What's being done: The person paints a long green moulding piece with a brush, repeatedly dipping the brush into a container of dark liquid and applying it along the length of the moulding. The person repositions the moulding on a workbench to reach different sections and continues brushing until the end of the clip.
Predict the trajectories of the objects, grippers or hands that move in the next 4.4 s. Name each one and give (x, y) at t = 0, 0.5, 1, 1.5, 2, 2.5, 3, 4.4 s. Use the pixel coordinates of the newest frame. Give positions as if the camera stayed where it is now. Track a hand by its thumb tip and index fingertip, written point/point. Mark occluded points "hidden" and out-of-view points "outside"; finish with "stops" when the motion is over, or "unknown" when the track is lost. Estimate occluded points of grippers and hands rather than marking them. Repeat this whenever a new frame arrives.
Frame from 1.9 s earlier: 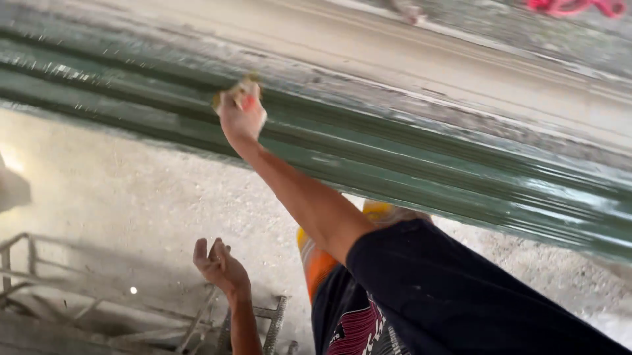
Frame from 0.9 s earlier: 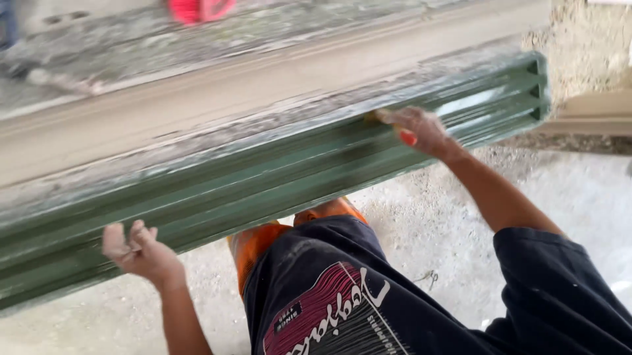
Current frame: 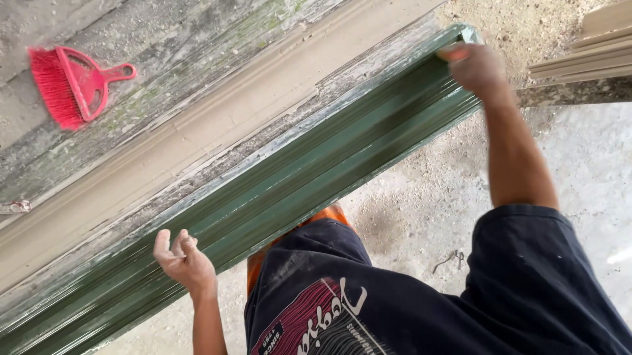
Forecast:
paintbrush with red-tipped yellow handle: (454, 54) (407, 90) (426, 100) (386, 119) (140, 255) (55, 268) (292, 129) (492, 40)
left hand: (183, 236)/(165, 234) (181, 238)/(161, 237) (182, 245)/(162, 241) (184, 254)/(163, 248) (119, 310)/(97, 308) outside (75, 295)/(57, 297) (147, 265)/(128, 265)
right hand: (457, 57)/(446, 48) (396, 87)/(398, 102) (428, 95)/(441, 77) (384, 113)/(396, 116) (129, 257)/(140, 244) (65, 267)/(70, 266) (295, 132)/(293, 125) (479, 34)/(471, 49)

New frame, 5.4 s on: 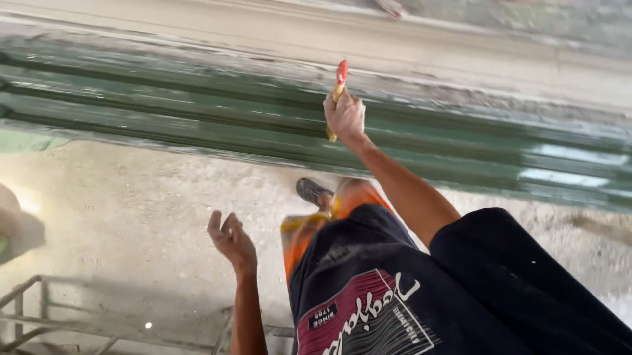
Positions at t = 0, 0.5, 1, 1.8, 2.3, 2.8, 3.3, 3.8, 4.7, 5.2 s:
paintbrush with red-tipped yellow handle: (336, 102) (234, 85) (348, 142) (253, 138) (179, 98) (159, 78) (360, 120) (489, 167) (138, 76) (294, 114)
left hand: (234, 217)/(216, 214) (209, 235)/(194, 237) (125, 173)/(100, 170) (117, 110)/(105, 94) (93, 120)/(77, 103) (98, 129)/(84, 116) (110, 125)/(97, 113) (110, 130)/(81, 112) (116, 115)/(102, 104) (135, 119)/(116, 109)
right hand: (331, 96)/(335, 102) (224, 80)/(232, 85) (348, 142)/(353, 137) (252, 131)/(260, 130) (170, 98)/(172, 90) (152, 88)/(169, 86) (356, 122)/(368, 130) (498, 162)/(513, 174) (137, 82)/(151, 84) (294, 114)/(306, 124)

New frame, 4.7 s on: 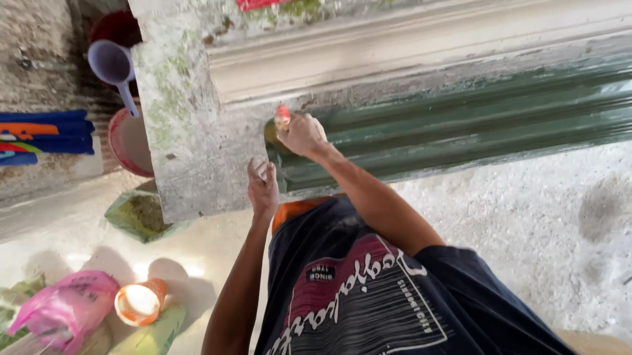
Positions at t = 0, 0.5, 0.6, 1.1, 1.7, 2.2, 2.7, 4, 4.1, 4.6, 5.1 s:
paintbrush with red-tipped yellow handle: (279, 128) (416, 119) (477, 109) outside (475, 147) (315, 145) (349, 133) (351, 144) (324, 141) (315, 129) (512, 120)
left hand: (271, 165)/(254, 160) (278, 165)/(258, 162) (277, 165)/(256, 164) (275, 169)/(249, 176) (286, 159)/(273, 156) (295, 142)/(282, 134) (291, 142)/(274, 137) (283, 140)/(267, 132) (276, 137)/(262, 132) (276, 143)/(269, 136) (263, 171)/(243, 163)
right hand: (281, 132)/(288, 132) (418, 118)/(428, 125) (479, 105)/(488, 115) outside (472, 146)/(491, 153) (323, 145)/(319, 142) (352, 140)/(350, 131) (348, 146)/(351, 133) (316, 142)/(320, 134) (312, 129)/(315, 127) (508, 117)/(520, 120)

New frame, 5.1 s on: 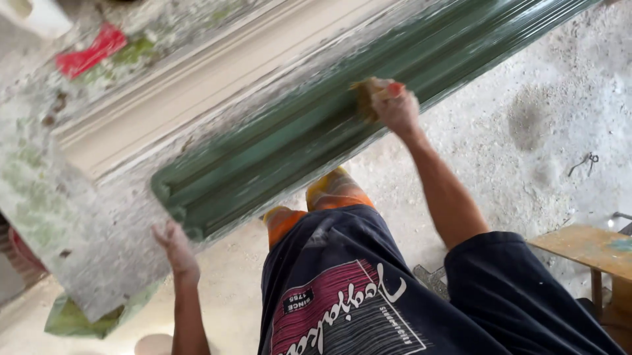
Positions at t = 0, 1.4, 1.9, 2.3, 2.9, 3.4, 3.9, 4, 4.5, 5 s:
paintbrush with red-tipped yellow handle: (375, 97) (410, 95) (527, 51) (325, 140) (208, 165) (200, 181) (391, 89) (429, 74) (534, 45) (266, 162)
left hand: (173, 227)/(152, 226) (121, 233)/(105, 246) (144, 211)/(122, 214) (162, 186)/(138, 184) (153, 171)/(141, 167) (147, 178)/(136, 179) (136, 191)/(111, 191) (131, 200)/(111, 199) (142, 203)/(126, 203) (179, 173)/(153, 172)
right hand: (369, 96)/(382, 94) (443, 85)/(447, 81) (533, 44)/(560, 68) (343, 154)/(343, 149) (205, 177)/(213, 165) (204, 188)/(206, 176) (392, 99)/(392, 91) (426, 80)/(430, 79) (554, 39)/(575, 46) (260, 167)/(263, 152)

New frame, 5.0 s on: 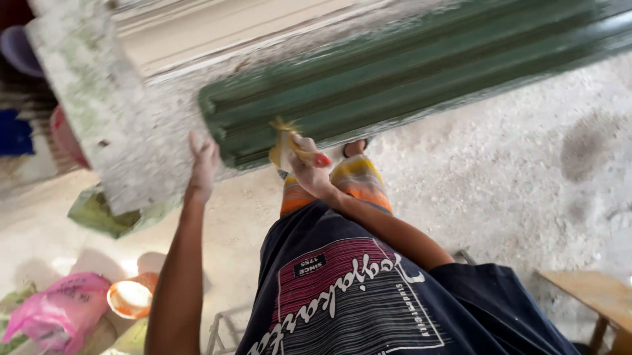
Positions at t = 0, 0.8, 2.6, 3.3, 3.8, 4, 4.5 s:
paintbrush with red-tipped yellow handle: (294, 151) (303, 128) (540, 95) (343, 139) (299, 143) (447, 113) (271, 131)
left hand: (212, 142)/(189, 134) (218, 136)/(202, 131) (174, 193)/(158, 191) (212, 192)/(195, 181) (196, 184)/(185, 178) (202, 180)/(192, 176) (201, 183)/(195, 177)
right hand: (288, 154)/(294, 140) (299, 135)/(299, 127) (551, 83)/(543, 90) (340, 148)/(346, 143) (299, 150)/(304, 144) (442, 98)/(440, 99) (267, 138)/(261, 123)

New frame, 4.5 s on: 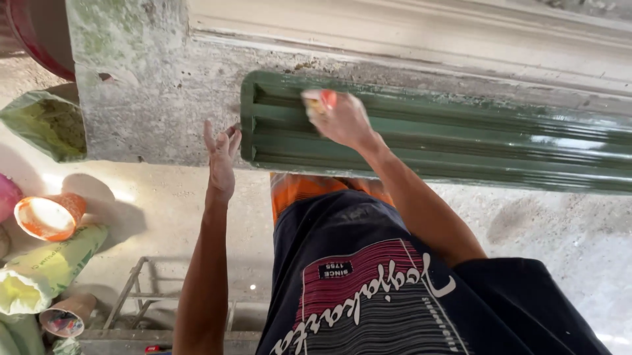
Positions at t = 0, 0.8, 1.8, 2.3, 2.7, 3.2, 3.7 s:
paintbrush with red-tipped yellow handle: (318, 103) (532, 146) (569, 137) (625, 172) (567, 175) (497, 179) (401, 115)
left hand: (217, 129)/(205, 118) (284, 96)/(248, 85) (386, 87)/(343, 70) (381, 90)/(353, 90) (364, 86)/(346, 85) (390, 100)/(355, 74) (312, 151)/(280, 140)
right hand: (310, 108)/(311, 90) (534, 143)/(530, 124) (563, 143)/(561, 138) outside/(627, 167) unknown

